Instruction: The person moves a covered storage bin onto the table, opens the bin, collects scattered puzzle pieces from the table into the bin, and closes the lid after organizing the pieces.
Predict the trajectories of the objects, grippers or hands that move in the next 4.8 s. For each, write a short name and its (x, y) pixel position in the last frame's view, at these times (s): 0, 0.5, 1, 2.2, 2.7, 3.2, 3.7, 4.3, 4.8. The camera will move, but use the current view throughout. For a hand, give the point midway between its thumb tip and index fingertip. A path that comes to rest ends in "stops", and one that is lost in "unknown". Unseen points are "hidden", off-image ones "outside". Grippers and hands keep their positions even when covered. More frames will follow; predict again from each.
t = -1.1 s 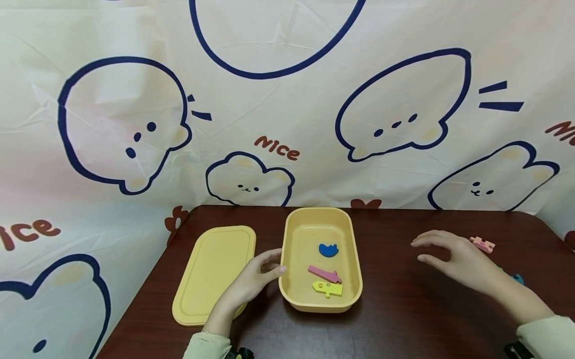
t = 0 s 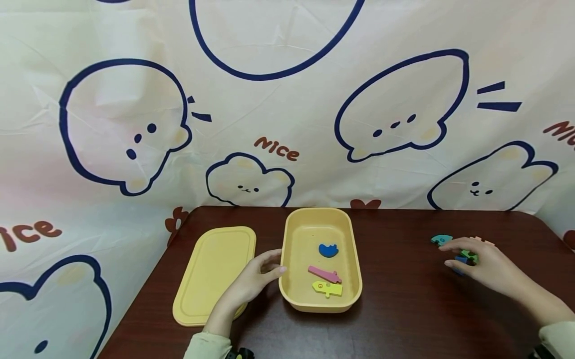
small blue puzzle piece: (461, 262) (461, 262) (460, 264) (460, 264) (460, 263) (461, 263) (453, 261) (443, 261) (432, 263)
right hand: (437, 256) (445, 259) (449, 261) (448, 264) (448, 264) (449, 265) (441, 262) (431, 260) (421, 263)

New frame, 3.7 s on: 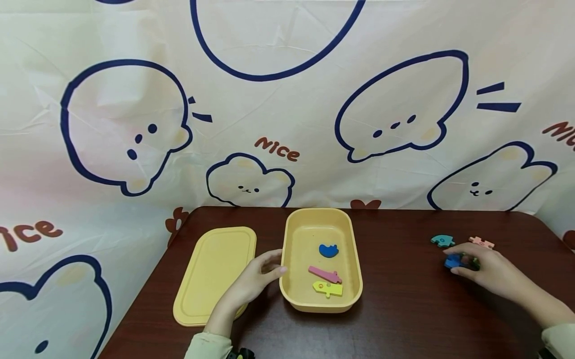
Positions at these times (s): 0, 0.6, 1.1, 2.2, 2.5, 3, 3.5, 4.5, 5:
small blue puzzle piece: (453, 261) (443, 261) (432, 263) (409, 262) (402, 263) (388, 261) (374, 260) (350, 260) (339, 261)
right hand: (441, 262) (431, 260) (421, 263) (398, 264) (391, 265) (378, 264) (366, 263) (341, 264) (332, 266)

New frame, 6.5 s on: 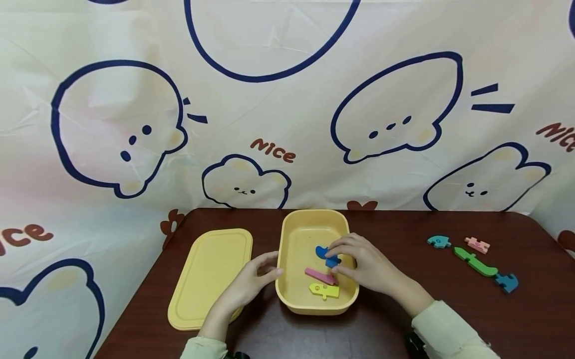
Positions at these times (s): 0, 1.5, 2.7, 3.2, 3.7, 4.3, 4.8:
right hand: (324, 265) (340, 254) (371, 242) (384, 241) (393, 243) (403, 243) (412, 241)

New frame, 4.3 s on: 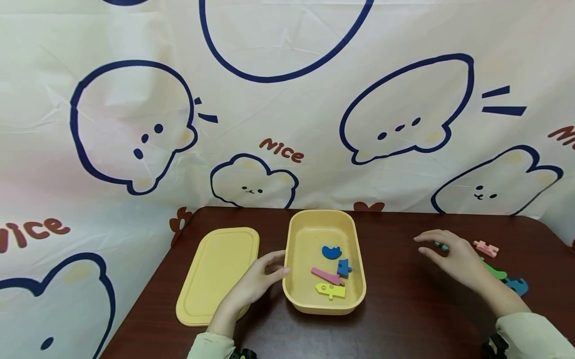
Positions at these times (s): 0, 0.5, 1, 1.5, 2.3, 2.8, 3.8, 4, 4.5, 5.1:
right hand: (410, 245) (420, 243) (426, 242) (428, 239) (431, 240) (433, 242) (435, 244) (435, 243) (434, 243) (432, 239)

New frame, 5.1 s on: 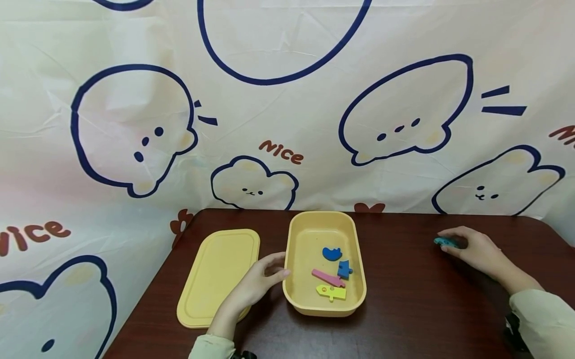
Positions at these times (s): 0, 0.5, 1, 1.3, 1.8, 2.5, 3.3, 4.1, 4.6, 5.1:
teal puzzle piece: (445, 242) (438, 241) (431, 241) (426, 242) (418, 242) (405, 245) (390, 248) (367, 247) (353, 249) (340, 250)
right hand: (433, 240) (425, 238) (419, 240) (414, 240) (406, 242) (394, 249) (380, 252) (357, 252) (343, 254) (331, 255)

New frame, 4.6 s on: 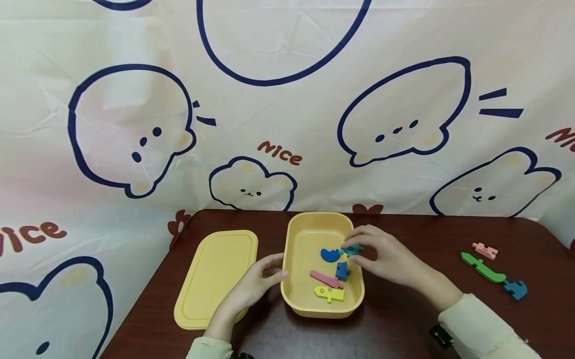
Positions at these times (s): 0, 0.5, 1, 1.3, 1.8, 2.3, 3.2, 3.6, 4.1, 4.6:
teal puzzle piece: (351, 250) (338, 251) (333, 253) (328, 256) (325, 258) (326, 259) (325, 267) stops
right hand: (341, 255) (330, 256) (322, 259) (317, 262) (315, 263) (316, 264) (317, 261) (317, 259) (321, 256) (328, 255)

